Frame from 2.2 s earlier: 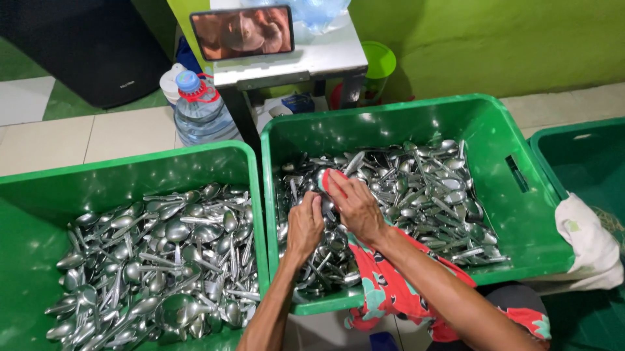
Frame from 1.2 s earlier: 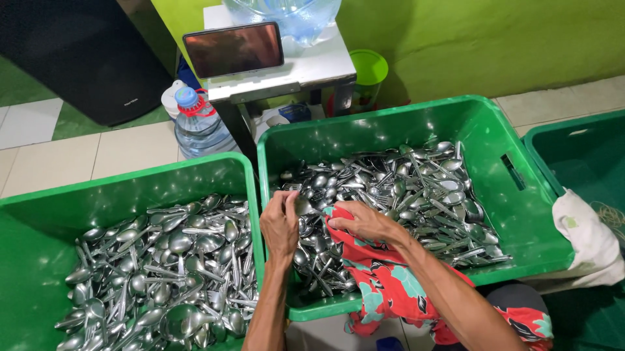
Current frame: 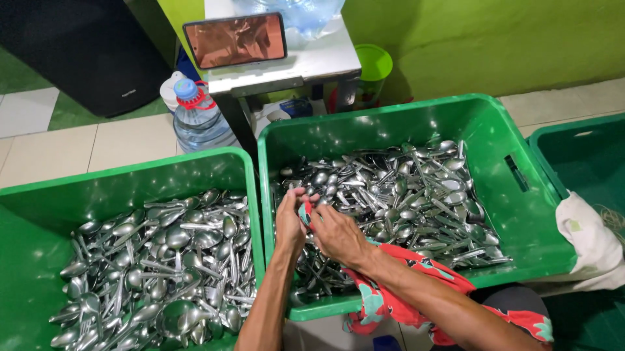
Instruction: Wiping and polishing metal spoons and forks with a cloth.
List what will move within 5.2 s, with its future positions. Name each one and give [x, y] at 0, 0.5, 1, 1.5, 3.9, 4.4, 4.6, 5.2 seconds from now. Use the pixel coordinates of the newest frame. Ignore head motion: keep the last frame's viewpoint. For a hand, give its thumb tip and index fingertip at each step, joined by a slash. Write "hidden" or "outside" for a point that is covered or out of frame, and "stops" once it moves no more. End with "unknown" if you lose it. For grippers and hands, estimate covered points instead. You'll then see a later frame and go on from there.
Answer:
red floral cloth: [395, 294] [392, 291] [384, 281] [392, 293] [391, 252] [395, 253] [393, 258] [393, 262]
metal spoon: [301, 206] [293, 201] [327, 202] [311, 207] hidden hidden hidden hidden
left hand: [289, 194]/[303, 192] [292, 192]/[295, 180] [321, 204]/[327, 211] [302, 197]/[311, 189] outside [329, 210]/[333, 205] [328, 217]/[328, 215] [274, 184]/[269, 189]
right hand: [317, 234]/[311, 216] [321, 216]/[329, 226] [342, 188]/[339, 192] [313, 219]/[313, 215] [383, 155]/[387, 165] [376, 163]/[382, 170] [373, 167]/[379, 172] [373, 169]/[380, 173]

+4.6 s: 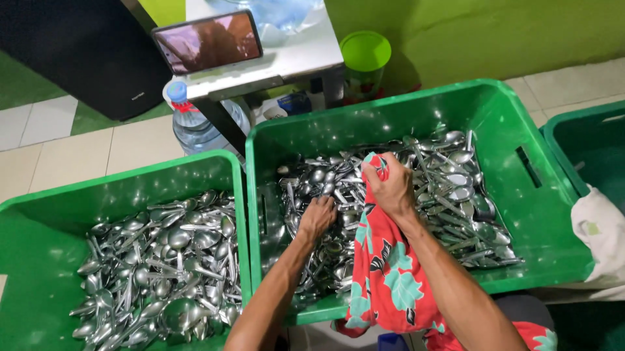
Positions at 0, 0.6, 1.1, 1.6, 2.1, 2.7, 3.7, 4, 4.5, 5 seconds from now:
red floral cloth: [389, 263] [389, 267] [391, 270] [390, 293] [389, 283] [385, 280] [400, 270] [397, 273] [391, 294] [381, 290]
metal spoon: hidden [285, 184] [320, 192] [332, 189] [341, 200] [337, 203] [344, 197] [344, 199] [328, 213] [331, 215]
left hand: [330, 215]/[331, 213] [270, 185]/[265, 189] [325, 217]/[328, 217] [332, 218]/[334, 219] [335, 221]/[337, 224] [336, 221]/[338, 223] [339, 222]/[341, 224] [345, 226]/[339, 219] [328, 219]/[335, 225] [325, 211]/[335, 222]
right hand: [367, 167]/[375, 171] [367, 169]/[375, 172] [372, 169]/[370, 173] [334, 200]/[333, 193] [350, 187]/[355, 182] [343, 184]/[346, 182] [376, 164]/[380, 167] [359, 188]/[369, 194] [337, 205]/[327, 199] [335, 193]/[338, 185]

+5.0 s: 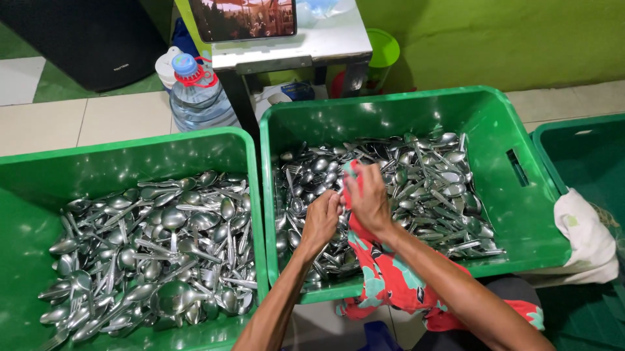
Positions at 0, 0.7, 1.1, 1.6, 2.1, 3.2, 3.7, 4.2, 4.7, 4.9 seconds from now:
red floral cloth: [386, 273] [379, 260] [386, 258] [386, 280] [382, 271] [386, 274] [387, 277] [381, 276] [386, 282] [396, 286]
metal spoon: [341, 200] [337, 182] [373, 160] [327, 206] [321, 200] [327, 189] [318, 186] [314, 200] [322, 193] [312, 213]
left hand: [335, 196]/[343, 207] [334, 208]/[339, 195] [368, 227]/[359, 226] [317, 170]/[340, 172] [305, 168]/[325, 169] [319, 175]/[317, 182] [297, 171]/[304, 181] [287, 166]/[309, 168] [318, 176]/[333, 174] [293, 169]/[312, 170]
right hand: [347, 179]/[350, 172] [338, 174]/[343, 178] [360, 164]/[364, 182] [312, 216]/[329, 226] [329, 186]/[332, 175] [371, 172]/[369, 171] [344, 202]/[346, 191] [351, 189]/[344, 194] [325, 210]/[316, 194] [322, 230]/[323, 230]

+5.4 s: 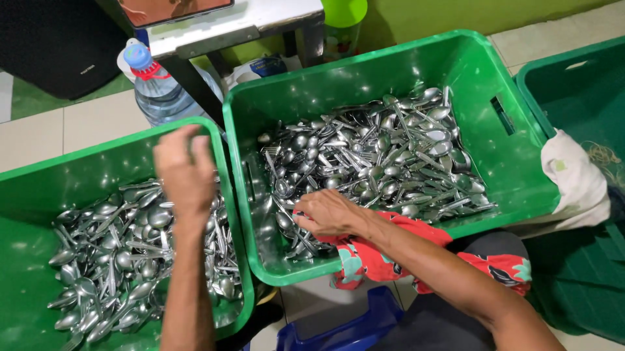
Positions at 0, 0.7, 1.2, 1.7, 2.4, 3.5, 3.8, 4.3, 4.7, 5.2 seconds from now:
red floral cloth: [379, 258] [372, 256] [372, 247] [376, 246] [382, 238] [375, 233] [366, 253] [371, 254] [371, 246] [370, 245]
metal spoon: hidden hidden [301, 153] [301, 168] [300, 175] [312, 156] [289, 175] [297, 179] [295, 178] [306, 134]
left hand: [201, 137]/[199, 128] [300, 148]/[297, 144] [303, 146]/[302, 146] [293, 170]/[298, 166] [281, 176]/[290, 174] [289, 174]/[299, 183] [291, 175]/[300, 184] [295, 175]/[297, 185] [286, 172]/[287, 179] [342, 207]/[333, 198]
right hand: [295, 217]/[302, 219] [298, 206]/[307, 207] [308, 179]/[313, 177] [324, 154]/[321, 144] [344, 168]/[347, 161] [362, 135]/[357, 134] [304, 177]/[296, 166] [307, 186]/[307, 174] [319, 184]/[324, 175] [323, 162]/[329, 161]

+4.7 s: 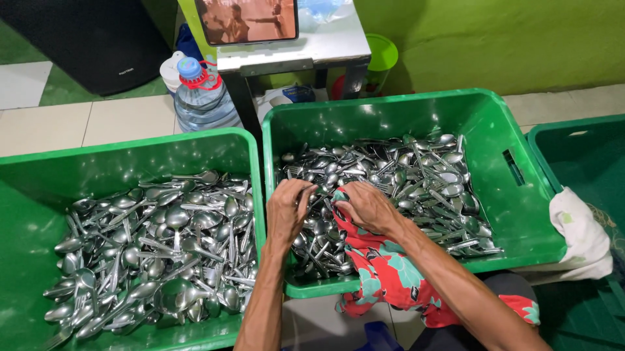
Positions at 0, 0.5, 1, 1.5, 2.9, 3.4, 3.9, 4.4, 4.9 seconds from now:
red floral cloth: [383, 268] [384, 266] [380, 276] [385, 269] [380, 263] [381, 276] [386, 288] [383, 279] [390, 244]
metal spoon: [320, 193] [334, 155] [309, 176] [292, 166] [341, 178] [328, 224] [299, 191] [257, 202] hidden
left hand: [313, 186]/[312, 193] [360, 226]/[351, 218] [330, 183]/[347, 183] [294, 176]/[312, 179] [331, 202]/[338, 187] [319, 177]/[337, 174] [285, 174]/[303, 168] [217, 158]/[232, 154] [311, 174]/[306, 170]
right hand: [339, 203]/[343, 195] [348, 181]/[351, 182] [326, 206]/[328, 207] [350, 185]/[343, 180] [342, 170]/[342, 167] [322, 212]/[333, 223] [317, 222]/[309, 200] [318, 226]/[327, 222] [389, 158]/[390, 147]

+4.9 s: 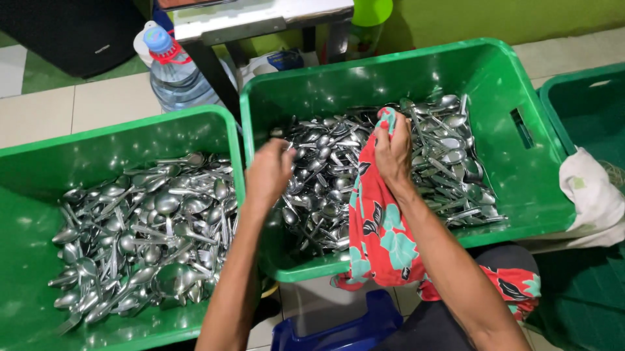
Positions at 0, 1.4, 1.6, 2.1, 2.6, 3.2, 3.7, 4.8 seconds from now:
red floral cloth: [383, 222] [386, 231] [385, 228] [385, 233] [377, 245] [375, 244] [377, 233] [378, 229]
metal spoon: hidden hidden [307, 168] [338, 166] [322, 165] [323, 169] [321, 159] [314, 152]
left hand: [296, 152]/[292, 149] [322, 176]/[324, 183] [306, 182]/[311, 194] [324, 201]/[330, 208] [312, 182]/[321, 195] [313, 185]/[323, 201] [305, 184]/[319, 194] [307, 182]/[315, 189]
right hand: [380, 129]/[381, 117] [365, 135]/[375, 121] [367, 136]/[370, 127] [358, 141]/[360, 138] [339, 154]/[338, 144] [342, 156]/[338, 148] [362, 140]/[360, 131] [366, 138]/[361, 136]

